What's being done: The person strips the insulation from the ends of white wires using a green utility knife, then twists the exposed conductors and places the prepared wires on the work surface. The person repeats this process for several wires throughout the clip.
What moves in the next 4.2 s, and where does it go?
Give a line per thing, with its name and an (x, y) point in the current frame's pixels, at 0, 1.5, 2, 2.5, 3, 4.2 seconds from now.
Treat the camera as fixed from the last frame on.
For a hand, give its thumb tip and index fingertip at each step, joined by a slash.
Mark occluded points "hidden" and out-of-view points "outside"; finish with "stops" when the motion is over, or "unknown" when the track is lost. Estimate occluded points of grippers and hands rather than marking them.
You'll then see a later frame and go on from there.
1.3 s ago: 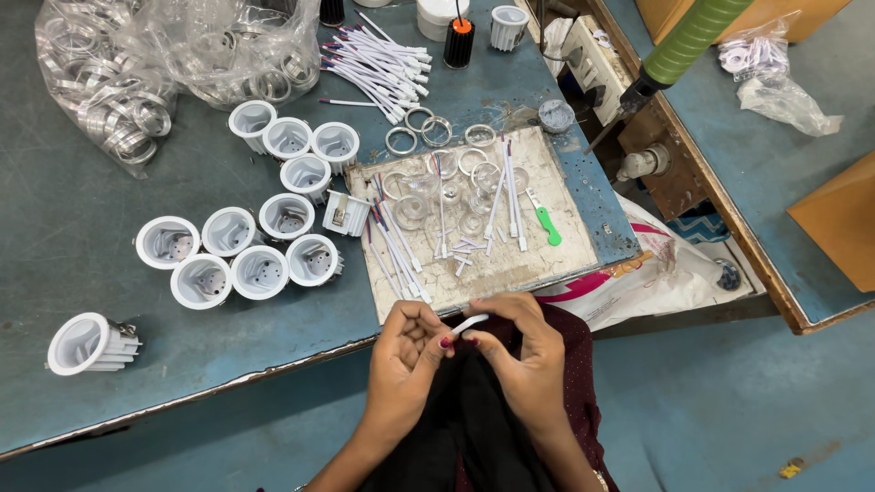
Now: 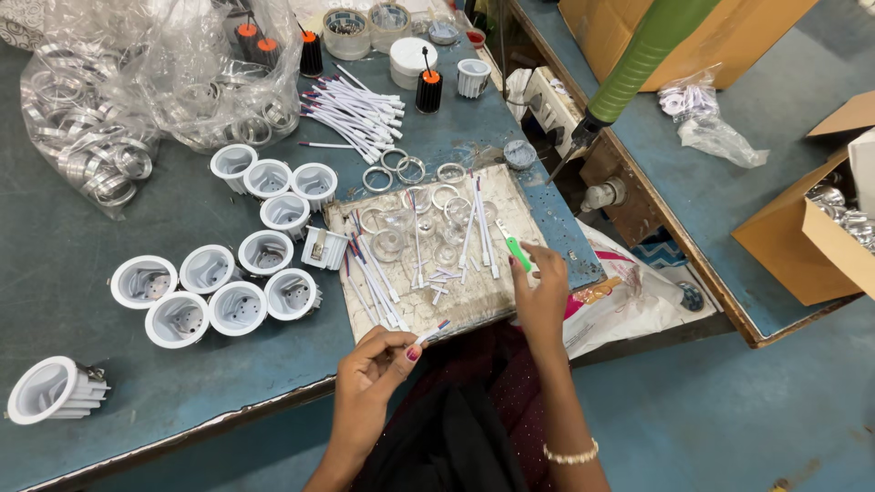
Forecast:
green utility knife: (515, 250) (463, 365) (463, 364) (450, 368) (446, 364) (445, 381)
white wire with connector: (413, 346) (438, 355) (438, 355) (431, 355) (419, 355) (426, 369)
left hand: (416, 351)/(420, 347) (443, 356)/(453, 352) (445, 356)/(453, 355) (435, 358)/(441, 355) (426, 357)/(429, 352) (427, 374)/(432, 370)
right hand: (514, 260)/(522, 246) (471, 368)/(475, 357) (471, 365)/(475, 356) (458, 367)/(462, 361) (449, 363)/(455, 362) (446, 377)/(450, 377)

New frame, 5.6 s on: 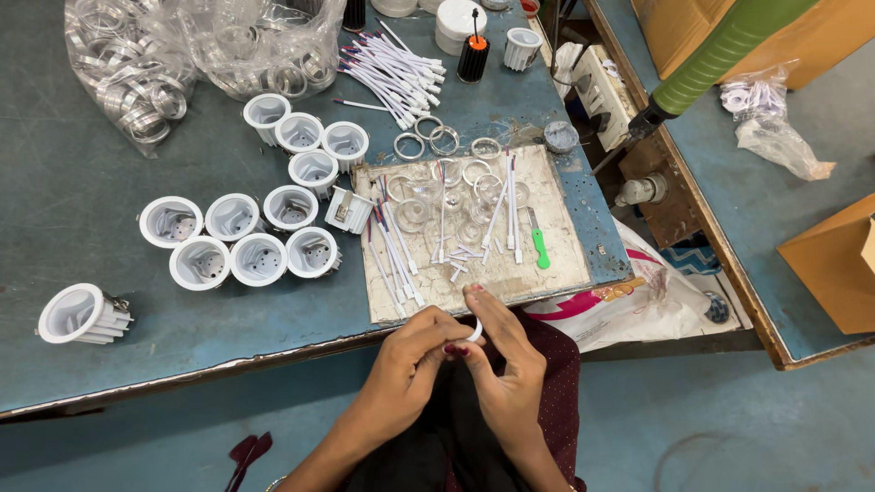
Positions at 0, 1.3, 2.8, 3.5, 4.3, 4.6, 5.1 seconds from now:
white wire with connector: (457, 343) (455, 337) (446, 334) (438, 342) (414, 332) (403, 329) (387, 316)
left hand: (447, 344)/(468, 333) (463, 336)/(470, 333) (444, 333)/(459, 326) (445, 342)/(454, 336) (412, 336)/(418, 330) (405, 329)/(413, 329) (390, 321)/(395, 319)
right hand: (459, 341)/(475, 297) (472, 344)/(486, 316) (477, 343)/(468, 332) (458, 339)/(459, 337) (436, 326)/(445, 318) (430, 330)/(423, 316) (412, 327)/(416, 318)

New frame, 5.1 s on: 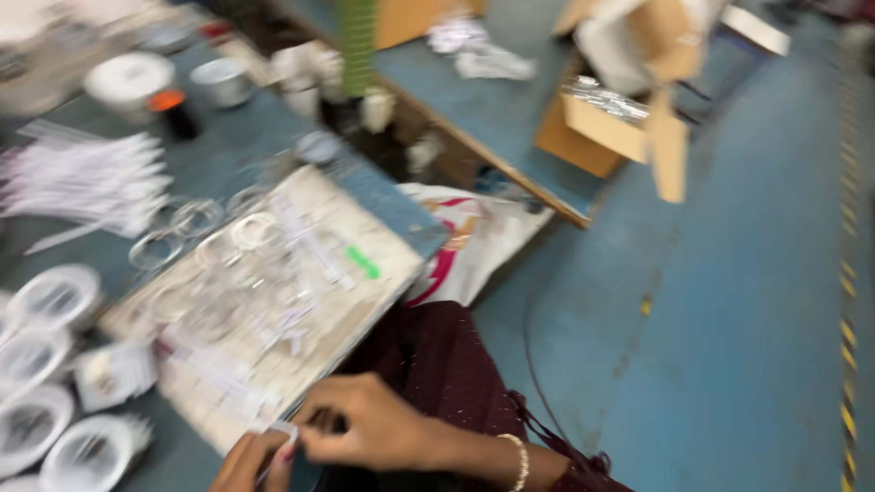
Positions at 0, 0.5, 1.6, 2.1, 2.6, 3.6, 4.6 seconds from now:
white wire with connector: (276, 440) hidden (359, 426) (337, 432) (342, 462) (345, 447) (324, 469)
left hand: (287, 435)/(291, 429) (303, 422)/(305, 418) (366, 428)/(375, 434) (341, 423)/(343, 420) (357, 428)/(363, 444) (356, 434)/(361, 443) outside/(384, 486)
right hand: (305, 437)/(304, 423) (327, 441)/(341, 437) (385, 413)/(372, 400) (371, 412)/(361, 404) (383, 427)/(367, 425) (377, 423)/(366, 424) (414, 399)/(413, 396)

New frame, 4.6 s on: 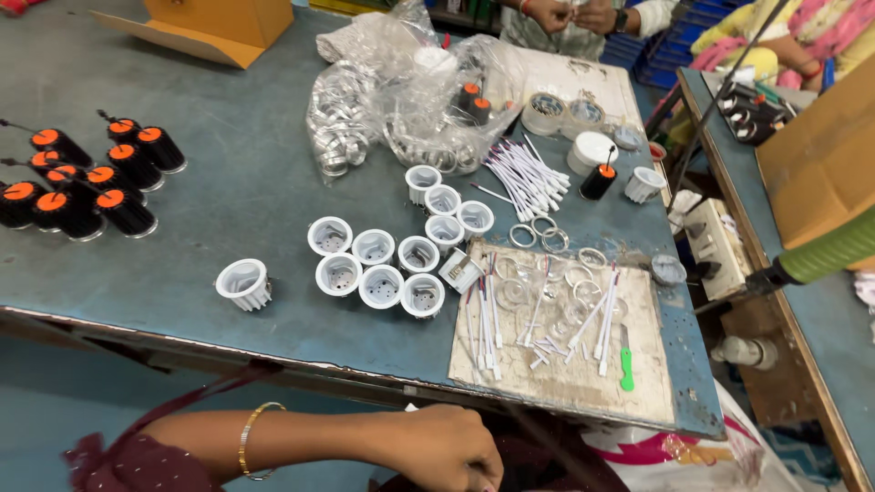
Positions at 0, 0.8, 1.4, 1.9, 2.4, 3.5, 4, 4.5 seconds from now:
green utility knife: (626, 364) (626, 364) (626, 364) (626, 364) (623, 365) (632, 371) (655, 419) (647, 417)
white wire with connector: (444, 435) (451, 371) (460, 391) (476, 331) hidden hidden hidden hidden
white wire with connector: (589, 318) (589, 318) (589, 318) (589, 318) (589, 318) (567, 272) (559, 316) (557, 396)
left hand: outside/(486, 491) (453, 326)/(467, 329) (373, 257)/(385, 258) (354, 275)/(377, 279) (584, 326)/(575, 313) (549, 286)/(559, 284) (520, 333)/(534, 344) (535, 400)/(545, 388)
right hand: (525, 485)/(524, 483) (553, 368)/(550, 353) (469, 425)/(468, 435) (556, 339)/(558, 331) (617, 363)/(628, 365) (623, 369)/(644, 372) (656, 419)/(656, 405) (636, 408)/(618, 389)

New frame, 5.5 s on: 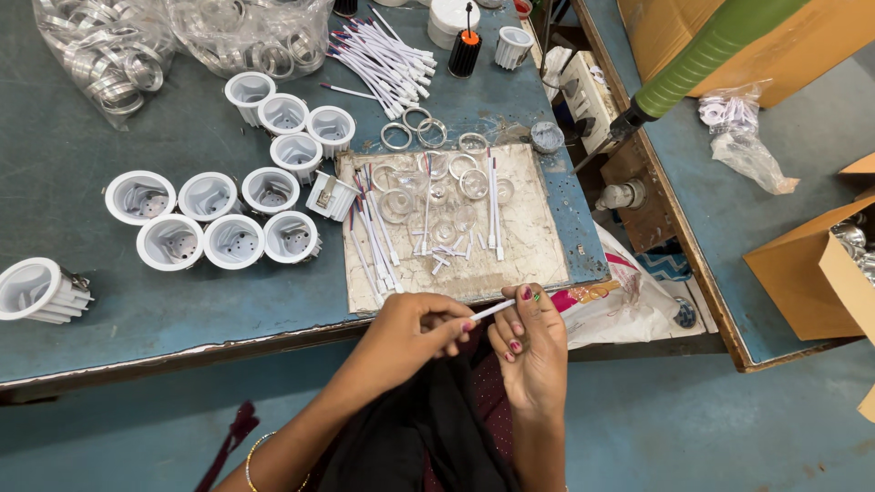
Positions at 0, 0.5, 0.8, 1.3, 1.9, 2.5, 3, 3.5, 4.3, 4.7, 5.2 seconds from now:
green utility knife: (533, 301) (495, 345) (488, 348) (486, 348) (478, 361) (475, 363) (470, 353) (471, 356) (469, 343) (469, 350) (471, 357)
white wire with connector: (474, 317) (466, 324) (460, 335) (461, 336) (457, 344) (454, 349) (448, 347) (452, 331) stops
left hand: (468, 325)/(475, 323) (457, 334)/(476, 321) (457, 341)/(474, 331) (458, 341)/(474, 336) (455, 355)/(472, 347) (455, 360)/(463, 353) (448, 360)/(457, 342) (454, 344)/(459, 326) (454, 337)/(455, 324) (455, 334)/(458, 335) (456, 339)/(459, 339)
right hand: (528, 290)/(510, 290) (496, 345)/(477, 339) (491, 349)/(473, 342) (488, 349)/(469, 350) (481, 351)/(460, 358) (478, 354)/(460, 369) (477, 355)/(467, 376) (474, 343)/(454, 351) (471, 336)/(455, 345) (474, 336)/(458, 354) (477, 339)/(457, 355)

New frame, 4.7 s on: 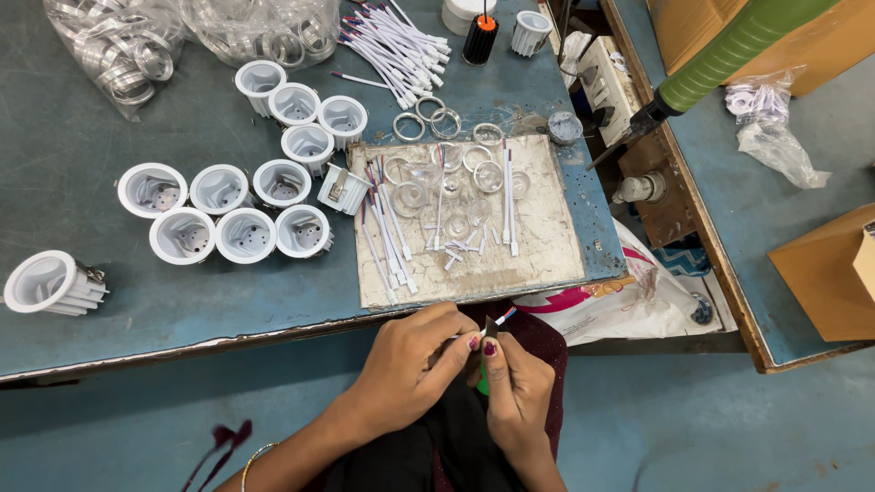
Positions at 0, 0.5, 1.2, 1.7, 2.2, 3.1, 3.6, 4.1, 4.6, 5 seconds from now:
green utility knife: (487, 358) (489, 365) (476, 352) (558, 223) (550, 228) stops
white wire with connector: (470, 339) (471, 342) (449, 314) (436, 282) (474, 307) (485, 336) (474, 328) (469, 333) (464, 323) (475, 329)
left hand: (472, 341)/(475, 341) (473, 347)/(476, 346) (455, 318)/(457, 324) (434, 286)/(448, 298) (480, 310)/(491, 308) (488, 332)/(466, 320) (469, 328)/(476, 339) (467, 333)/(485, 330) (470, 323)/(483, 313) (472, 328)/(475, 317)
right hand: (491, 342)/(474, 359) (494, 345)/(473, 360) (478, 334)/(461, 345) (551, 225)/(562, 211) (484, 307)/(505, 269) (495, 327)/(499, 318) (504, 312)/(545, 291) (476, 333)/(490, 295) (477, 321)/(504, 279) (475, 327)/(477, 291)

